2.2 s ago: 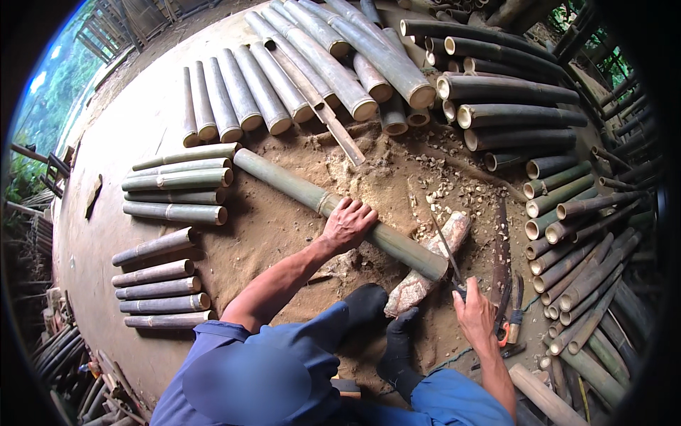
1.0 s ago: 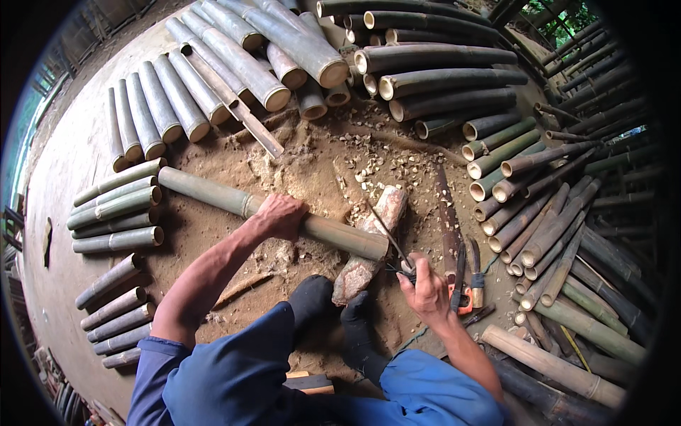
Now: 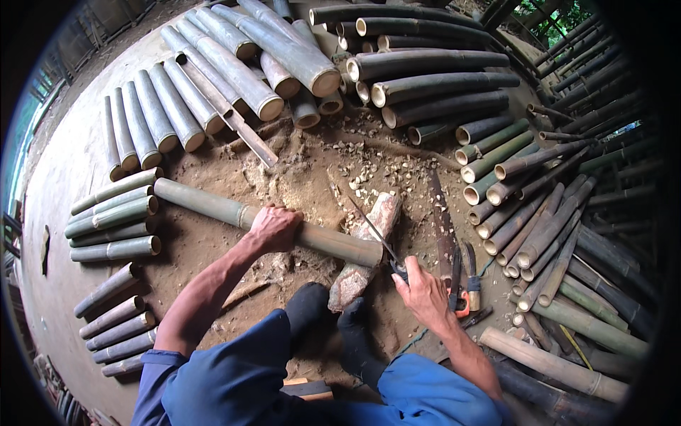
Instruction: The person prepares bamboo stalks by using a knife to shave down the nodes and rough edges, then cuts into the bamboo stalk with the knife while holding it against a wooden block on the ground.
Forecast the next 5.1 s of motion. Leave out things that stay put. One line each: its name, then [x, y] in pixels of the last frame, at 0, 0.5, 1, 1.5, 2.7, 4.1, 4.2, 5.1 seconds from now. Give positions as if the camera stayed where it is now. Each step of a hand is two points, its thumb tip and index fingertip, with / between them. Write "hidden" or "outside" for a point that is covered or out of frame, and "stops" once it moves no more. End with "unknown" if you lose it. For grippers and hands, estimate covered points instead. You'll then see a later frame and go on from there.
green bamboo stalk: [261, 220] [263, 221] [262, 222] [260, 226] [299, 155] [270, 207] stops
long knife with dark handle: [381, 239] [383, 247] [389, 248] [388, 245] [417, 256] [387, 250] [386, 259] [390, 249]
left hand: [292, 240]/[296, 224] [296, 237]/[299, 220] [297, 233]/[298, 221] [294, 237]/[297, 217] [282, 194]/[283, 156] [287, 228]/[294, 215] [285, 230]/[293, 217] [293, 222]/[297, 208]
right hand: [398, 276]/[409, 268] [393, 279]/[405, 272] [400, 276]/[412, 269] [399, 279]/[411, 271] [404, 290]/[413, 285] [397, 292]/[410, 276] [394, 290]/[405, 278] [404, 281]/[415, 276]

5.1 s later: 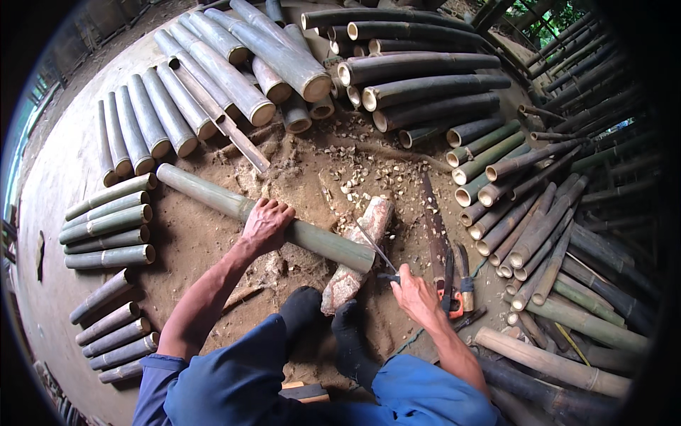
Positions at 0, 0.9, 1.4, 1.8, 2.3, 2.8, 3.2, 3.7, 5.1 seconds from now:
green bamboo stalk: [259, 215] [258, 219] [258, 222] [258, 220] [254, 223] [260, 223] [259, 225] stops
long knife with dark handle: [380, 252] [374, 241] [366, 234] [366, 231] [372, 247] [383, 252] [383, 252] [385, 258] [377, 249]
left hand: [284, 228]/[287, 214] [283, 229]/[288, 216] [282, 245]/[288, 216] [279, 243]/[284, 226] [281, 239]/[282, 224] [286, 236]/[287, 222] [284, 235]/[289, 216] [284, 247]/[286, 229] [289, 242]/[287, 228]
right hand: [395, 283]/[405, 278] [391, 279]/[404, 270] [381, 278]/[396, 270] [381, 277]/[397, 268] [382, 282]/[395, 274] [394, 280]/[406, 275] [396, 283]/[407, 277] [399, 282]/[411, 275] [388, 279]/[402, 271]

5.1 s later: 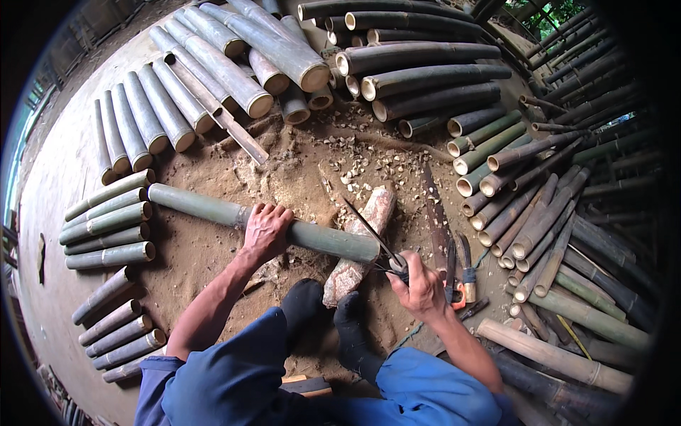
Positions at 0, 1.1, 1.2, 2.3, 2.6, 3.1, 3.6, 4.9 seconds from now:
green bamboo stalk: [257, 220] [257, 226] [257, 225] [257, 226] [258, 224] [257, 225] [257, 226] [291, 206]
long knife with dark handle: [379, 240] [374, 231] [377, 234] [380, 230] [390, 246] [384, 236] [367, 228] [423, 252]
left hand: [290, 234]/[288, 219] [287, 241]/[287, 222] [287, 239]/[287, 221] [289, 247]/[289, 219] [290, 241]/[292, 224] [289, 234]/[290, 223] [288, 234]/[290, 216] [277, 217]/[273, 204]
right hand: [391, 271]/[405, 262] [395, 272]/[408, 265] [393, 270]/[406, 264] [398, 270]/[413, 263] [404, 273]/[416, 264] [399, 277]/[411, 268] [388, 273]/[403, 263] [411, 287]/[418, 289]

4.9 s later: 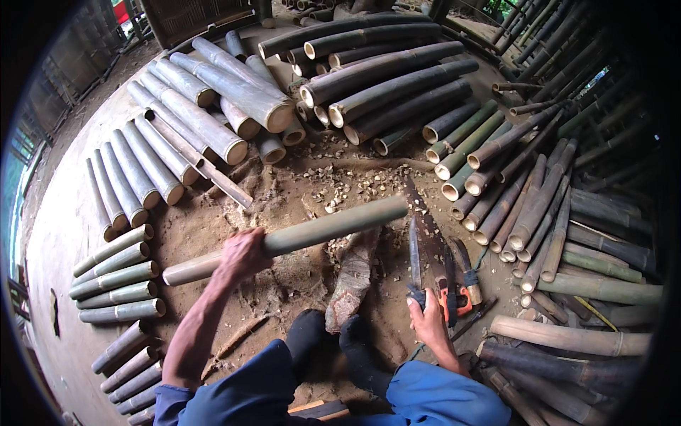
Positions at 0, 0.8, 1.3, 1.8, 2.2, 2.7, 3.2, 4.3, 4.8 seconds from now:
green bamboo stalk: [279, 243] [318, 226] [325, 247] [330, 248] [332, 247] [328, 249] [329, 253] [333, 257] [337, 257]
long knife with dark handle: [415, 263] [391, 255] [321, 253] [336, 247] [375, 224] [340, 248] [379, 216] [352, 235] [399, 203]
left hand: [267, 255]/[261, 244] [253, 309]/[243, 282] [295, 322]/[278, 297] [307, 319]/[293, 298] [308, 319]/[299, 304] [299, 314]/[299, 296] [294, 311]/[300, 299] [287, 308]/[317, 313] [306, 329]/[315, 304]
right hand: [409, 301]/[417, 301] [392, 290]/[401, 288] [349, 278]/[360, 259] [366, 261]/[379, 254] [382, 242]/[393, 241] [368, 270]/[378, 258] [384, 237]/[394, 240] [370, 258]/[382, 251] [402, 224]/[413, 226]

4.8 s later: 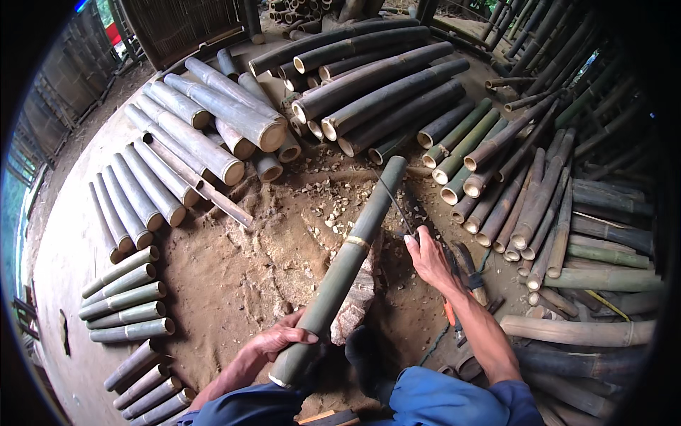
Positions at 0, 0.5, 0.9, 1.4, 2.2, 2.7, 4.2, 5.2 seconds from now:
green bamboo stalk: [343, 269] [362, 270] [366, 272] [368, 272] [375, 274] [373, 273] [374, 275] [381, 265]
long knife with dark handle: [401, 213] [352, 281] [377, 271] [395, 254] [381, 266] [390, 262] [405, 256] [366, 282]
left hand: [314, 340]/[323, 316] [326, 339]/[324, 320] [324, 341]/[328, 323] [324, 341]/[335, 334] [337, 350]/[335, 325] [330, 348]/[331, 328] [332, 346]/[321, 319] [331, 348]/[314, 325]
right hand: [405, 234]/[416, 235] [376, 307]/[388, 294] [390, 290]/[404, 283] [403, 275]/[415, 272] [400, 285]/[413, 279] [398, 284]/[412, 279] [408, 276]/[423, 272] [387, 304]/[401, 292]

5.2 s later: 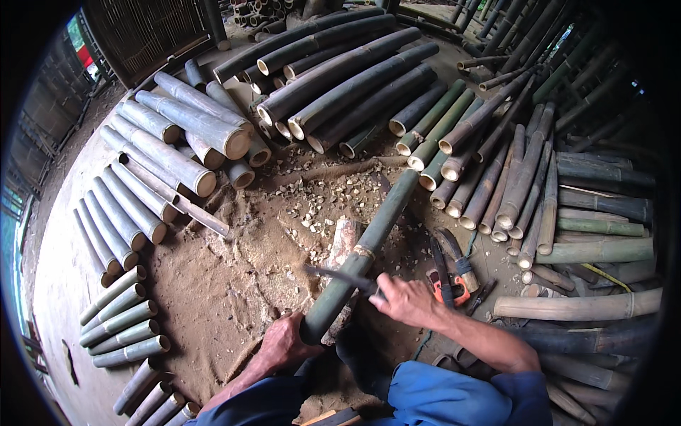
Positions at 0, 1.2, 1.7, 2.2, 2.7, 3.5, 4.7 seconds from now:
green bamboo stalk: [360, 261] [346, 235] [115, 262] [106, 308] [108, 298] stops
long knife with dark handle: [349, 279] [407, 284] [409, 278] [410, 277] [413, 275] [401, 267] [403, 263]
left hand: [321, 349]/[302, 327] [306, 348]/[299, 318] [174, 280]/[171, 275] [114, 286]/[125, 298] [126, 282]/[120, 289] [252, 299]/[238, 293] [251, 292]/[238, 287]
right hand: [374, 300]/[387, 285] [400, 286]/[405, 290] [406, 290]/[423, 281] [404, 290]/[418, 283] [407, 291]/[423, 281] [398, 298]/[416, 278] [402, 292]/[418, 273]

